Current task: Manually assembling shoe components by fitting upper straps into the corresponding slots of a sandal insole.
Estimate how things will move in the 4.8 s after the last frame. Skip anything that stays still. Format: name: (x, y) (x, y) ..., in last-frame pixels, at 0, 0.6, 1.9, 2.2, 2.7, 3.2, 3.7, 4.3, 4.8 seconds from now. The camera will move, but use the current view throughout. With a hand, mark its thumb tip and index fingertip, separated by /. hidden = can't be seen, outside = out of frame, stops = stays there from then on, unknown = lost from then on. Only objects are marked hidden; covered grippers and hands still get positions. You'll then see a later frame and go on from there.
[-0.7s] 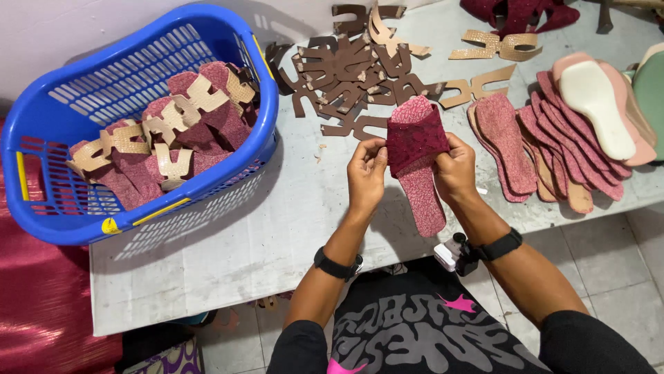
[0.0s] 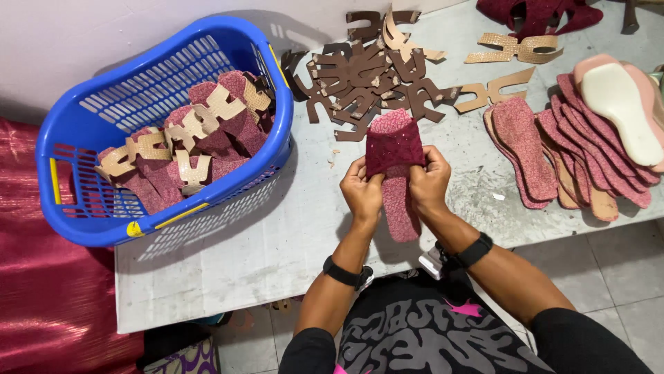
pink sandal insole with maroon lace strap: (397, 171) (394, 168) (474, 147) (488, 137) (500, 139) (487, 148) (458, 145) (391, 160) (306, 157)
left hand: (384, 171)/(374, 154) (379, 165)/(379, 160) (469, 138)/(473, 134) (486, 129)/(480, 127) (499, 132)/(495, 130) (483, 138)/(486, 127) (455, 139)/(455, 133) (376, 163)/(377, 158) (281, 166)/(280, 170)
right hand: (410, 161)/(409, 159) (406, 154)/(406, 150) (519, 113)/(499, 107) (524, 96)/(514, 95) (526, 109)/(513, 106) (515, 113)/(505, 111) (483, 103)/(474, 103) (405, 121)/(402, 120) (310, 114)/(304, 113)

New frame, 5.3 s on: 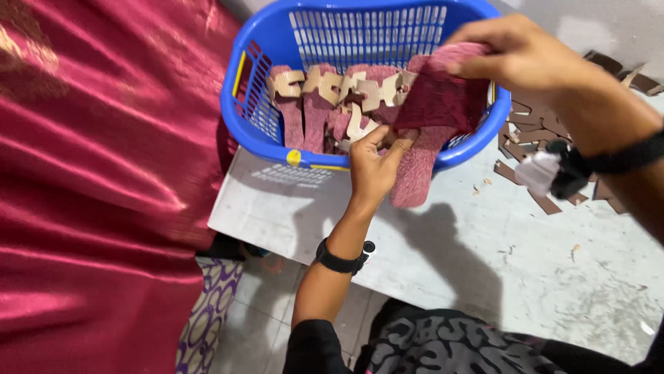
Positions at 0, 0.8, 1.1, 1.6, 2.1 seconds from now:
pink sandal insole with maroon lace strap: (436, 119) (373, 120) (377, 124) (377, 127) (374, 119)
left hand: (412, 136)/(406, 141) (348, 137)/(326, 115) (345, 139)/(331, 120) (343, 142)/(332, 123) (351, 147)/(343, 129)
right hand: (455, 63)/(443, 53) (337, 105)/(325, 103) (349, 107)/(339, 108) (342, 106)/(341, 109) (336, 72)/(327, 70)

